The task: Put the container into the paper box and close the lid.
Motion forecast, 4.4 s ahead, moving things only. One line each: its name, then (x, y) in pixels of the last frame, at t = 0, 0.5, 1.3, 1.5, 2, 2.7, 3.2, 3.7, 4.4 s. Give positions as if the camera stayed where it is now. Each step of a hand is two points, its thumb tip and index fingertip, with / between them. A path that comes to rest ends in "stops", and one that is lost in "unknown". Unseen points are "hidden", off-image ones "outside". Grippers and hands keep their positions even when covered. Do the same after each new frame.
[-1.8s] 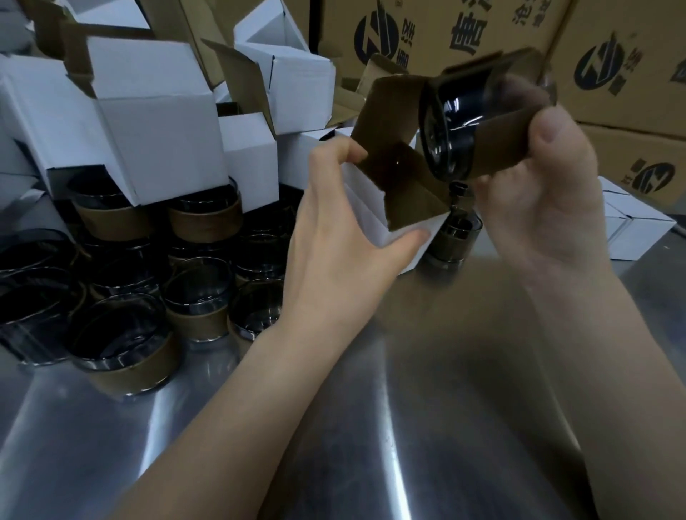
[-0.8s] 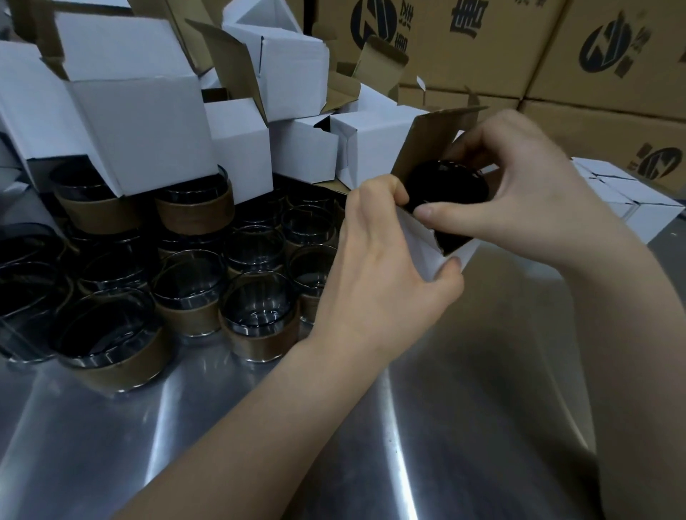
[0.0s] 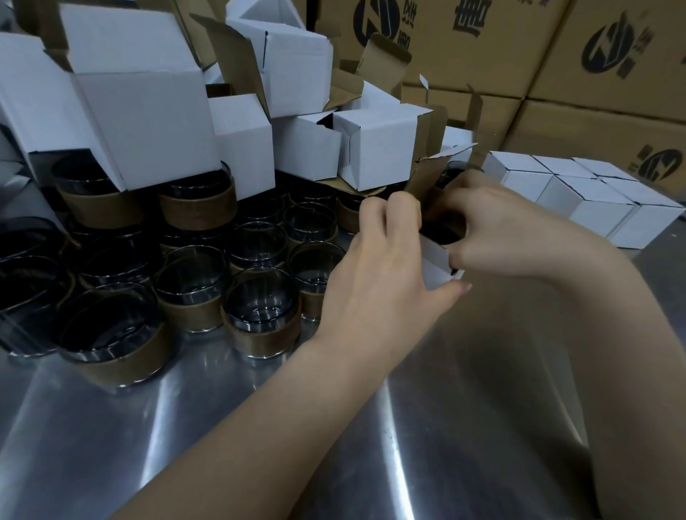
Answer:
white paper box: (434, 257) (427, 259) (419, 258) (423, 259) (414, 260) stops
left hand: (475, 281)/(421, 226) (468, 275)/(426, 209) (400, 249)/(395, 215) (397, 224)/(397, 231) (370, 241)/(390, 199) (384, 221)/(395, 200) (379, 223)/(393, 202) (378, 227)/(392, 208) (388, 248)/(393, 226)
right hand: (437, 250)/(426, 228) (423, 262)/(407, 223) (422, 220)/(433, 168) (423, 218)/(417, 177) (455, 216)/(411, 209) (416, 238)/(398, 213) (417, 242)/(398, 213) (412, 242)/(396, 212) (412, 230)/(399, 218)

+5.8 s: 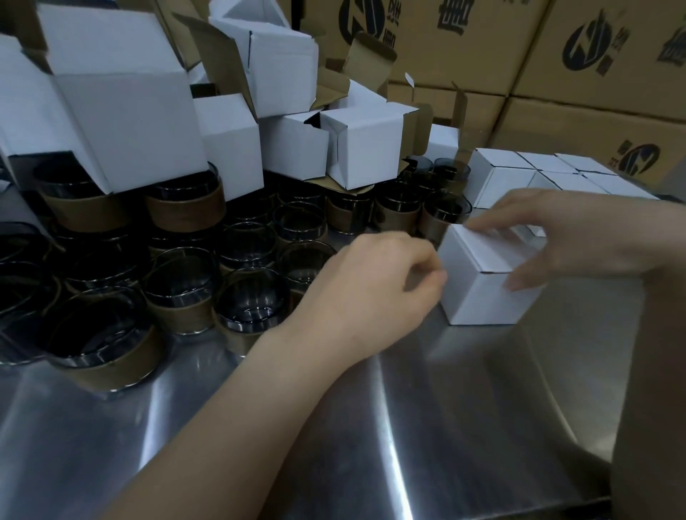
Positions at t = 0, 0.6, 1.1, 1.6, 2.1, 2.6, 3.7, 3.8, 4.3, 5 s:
white paper box: (490, 276) (506, 217) (497, 196) (491, 187) stops
white paper box: (443, 140) (443, 140) (443, 140) (443, 140) (454, 131) (490, 108) (435, 232) (436, 237) (427, 250) (425, 253)
left hand: (442, 269)/(440, 277) (448, 310)/(438, 318) (446, 311)/(438, 321) (450, 312)/(444, 322) (458, 311)/(449, 322) (433, 248)/(438, 206) (460, 250)/(435, 143) (454, 256)/(431, 159) (430, 277)/(420, 198) (433, 272)/(414, 197)
right hand: (499, 283)/(459, 223) (545, 219)/(515, 186) (546, 191)/(518, 176) (459, 137)/(457, 112) (479, 108)/(495, 88) (590, 66)/(567, 31) (481, 147)/(453, 139) (480, 149)/(461, 145) (453, 164)/(461, 143) (449, 162)/(464, 153)

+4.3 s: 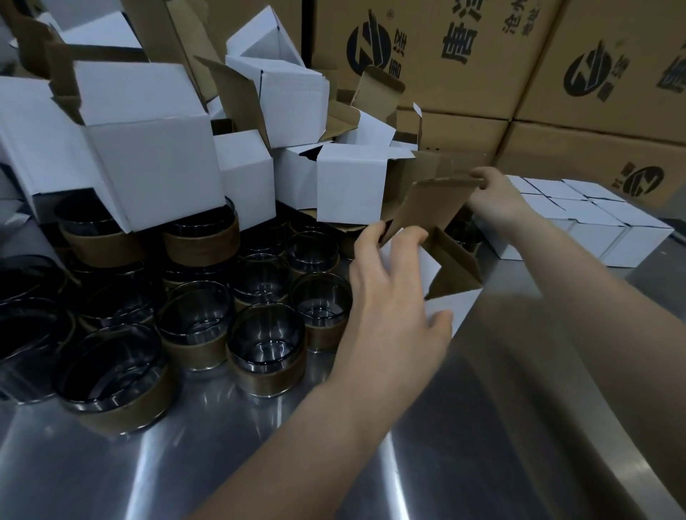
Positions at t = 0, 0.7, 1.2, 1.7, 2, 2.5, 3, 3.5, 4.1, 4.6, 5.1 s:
white paper box: (445, 287) (443, 291) (433, 285) (432, 280) (433, 282) (437, 288) (437, 289) (448, 295) stops
dark glass cup with brown sleeve: hidden hidden (487, 175) (531, 167) (514, 202) (469, 221) (438, 215) (440, 229) (448, 243) (432, 253) (428, 260)
left hand: (445, 312)/(436, 234) (448, 307)/(429, 233) (438, 296)/(414, 224) (437, 292)/(402, 220) (436, 295)/(403, 223) (443, 296)/(410, 223) (445, 292)/(404, 221) (414, 255)/(412, 233) (410, 256)/(410, 238) (423, 259)/(416, 236) (424, 259)/(415, 237)
right hand: (462, 191)/(469, 170) (458, 189)/(472, 180) (503, 159)/(517, 148) (587, 152)/(522, 140) (564, 164)/(483, 129) (490, 165)/(451, 164) (463, 203)/(433, 162) (469, 228)/(445, 180) (457, 261)/(423, 205) (423, 274)/(412, 227) (416, 282)/(408, 247)

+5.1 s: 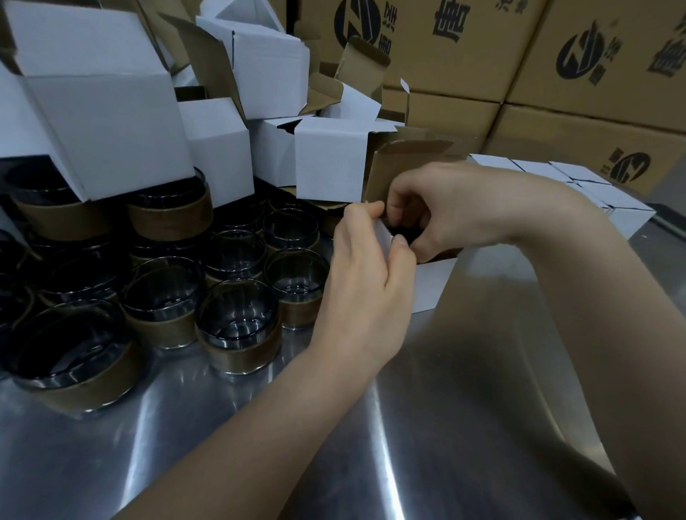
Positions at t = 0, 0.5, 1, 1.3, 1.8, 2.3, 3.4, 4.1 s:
left hand: (402, 235)/(393, 211) (398, 236)/(391, 207) (395, 234)/(416, 226) (385, 247)/(391, 211) (389, 247)/(398, 197) (380, 246)/(411, 222) (403, 237)/(419, 224) (396, 251)/(418, 237)
right hand: (394, 260)/(388, 224) (463, 187)/(439, 188) (442, 219)/(442, 183) (427, 236)/(414, 195) (422, 236)/(408, 220) (433, 228)/(407, 229) (426, 264)/(401, 230) (430, 281)/(401, 238)

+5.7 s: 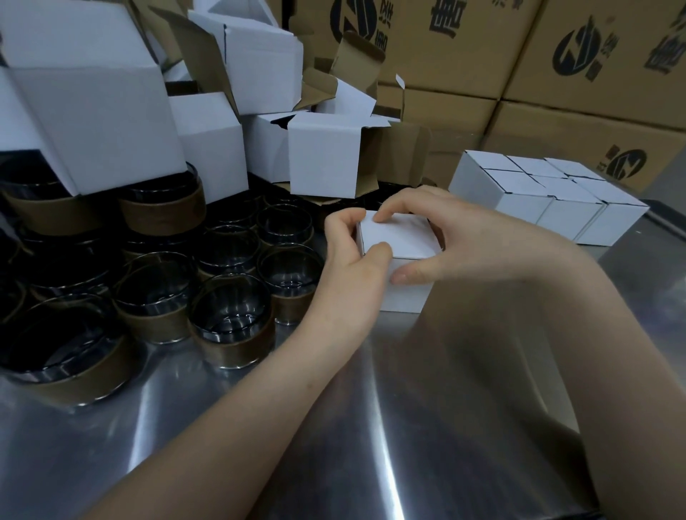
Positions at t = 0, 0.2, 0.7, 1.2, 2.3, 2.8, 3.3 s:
white paper box: (399, 261) (404, 265) (549, 263) (634, 257) (613, 239) stops
white paper box: (327, 157) (327, 157) (327, 157) (327, 157) (326, 154) (356, 153) (320, 178)
left hand: (382, 242)/(374, 207) (386, 227)/(373, 203) (402, 254)/(416, 261) (429, 296)/(442, 302) (423, 258)/(433, 263) (358, 189)/(350, 114) (333, 217)/(326, 93)
right hand: (390, 280)/(375, 223) (398, 274)/(382, 219) (555, 245)/(557, 215) (617, 238)/(657, 230) (342, 170)/(339, 173) (382, 158)/(370, 163) (360, 172)/(347, 162)

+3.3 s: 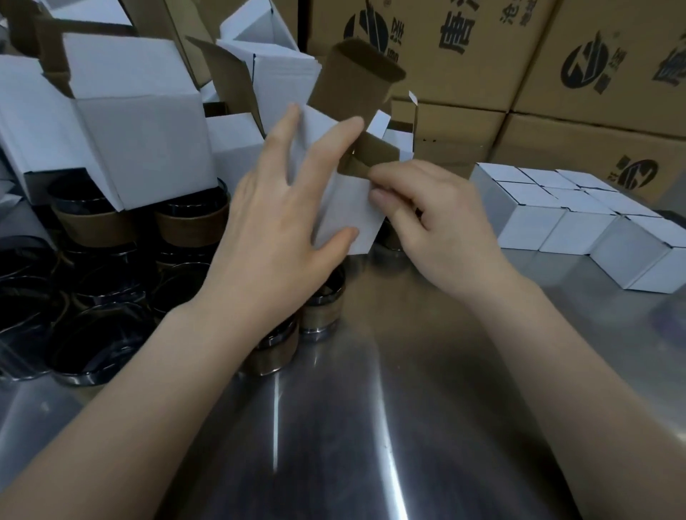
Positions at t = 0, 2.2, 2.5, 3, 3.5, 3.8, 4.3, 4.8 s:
white paper box: (345, 193) (413, 251) (426, 271) (435, 291) (430, 287) (423, 290) stops
dark glass cup with brown sleeve: (322, 300) (435, 157) (436, 190) (435, 230) (431, 240) (431, 238) (424, 247) (427, 251)
left hand: (356, 229)/(353, 115) (406, 277)/(373, 215) (443, 294)/(402, 244) (468, 308)/(398, 264) (462, 309)/(413, 236) (448, 314)/(413, 244) (438, 313)/(406, 249) (438, 312)/(405, 250)
right hand: (381, 187)/(368, 177) (446, 130)/(434, 101) (449, 177)/(430, 129) (404, 222)/(418, 194) (400, 243)/(416, 213) (393, 260)/(401, 227) (396, 264)/(403, 261) (397, 277)/(404, 276)

